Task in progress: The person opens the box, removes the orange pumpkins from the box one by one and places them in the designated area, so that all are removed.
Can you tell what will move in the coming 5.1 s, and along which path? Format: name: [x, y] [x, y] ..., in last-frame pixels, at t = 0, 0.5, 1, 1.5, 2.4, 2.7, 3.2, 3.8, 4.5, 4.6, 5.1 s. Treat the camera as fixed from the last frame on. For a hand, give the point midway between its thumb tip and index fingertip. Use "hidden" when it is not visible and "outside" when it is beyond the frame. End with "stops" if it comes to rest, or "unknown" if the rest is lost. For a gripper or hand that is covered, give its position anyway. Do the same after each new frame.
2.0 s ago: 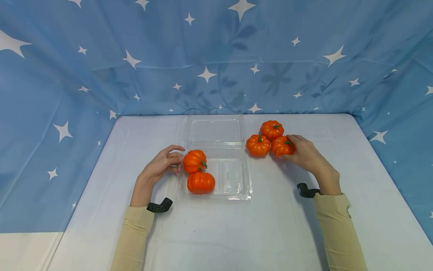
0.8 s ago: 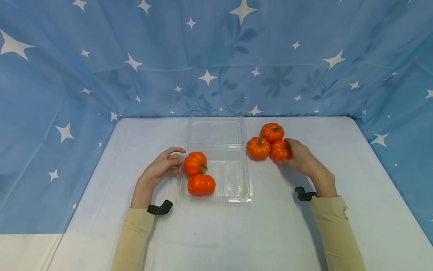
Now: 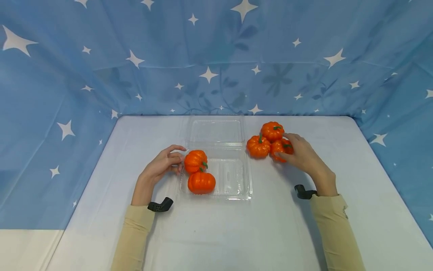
right hand: [284, 145] [276, 143] [263, 145] [250, 150] [229, 160] [219, 163] [209, 174] [207, 183] [207, 181] [208, 180] [215, 179]

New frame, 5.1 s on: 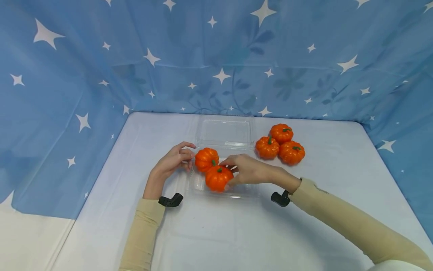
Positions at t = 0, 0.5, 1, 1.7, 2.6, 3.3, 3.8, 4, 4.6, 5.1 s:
orange pumpkin: [219, 178] [228, 175] [247, 171] [273, 164] [278, 165] stops
right hand: [226, 178] [235, 175] [255, 172] [280, 166] [285, 170] [285, 169] [285, 167] [283, 166] [267, 155] [247, 152]

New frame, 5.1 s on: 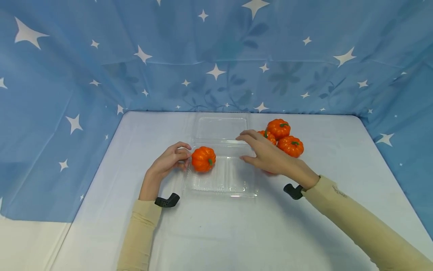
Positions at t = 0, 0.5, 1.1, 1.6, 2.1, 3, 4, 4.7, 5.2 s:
orange pumpkin: [204, 159] [204, 159] [203, 160] [208, 166] [209, 166] [215, 163] [244, 159] [276, 160] [299, 161]
right hand: [242, 149] [225, 153] [209, 161] [208, 165] [212, 165] [218, 163] [249, 158] [284, 160] [303, 162]

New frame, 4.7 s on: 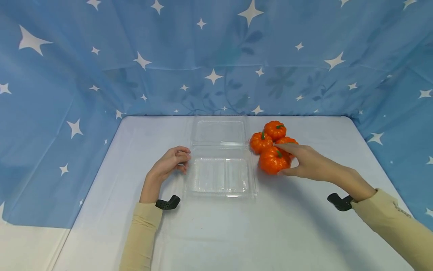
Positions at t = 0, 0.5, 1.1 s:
orange pumpkin: [274, 160] [295, 160] [303, 167]
right hand: [281, 160] [300, 162] [307, 167]

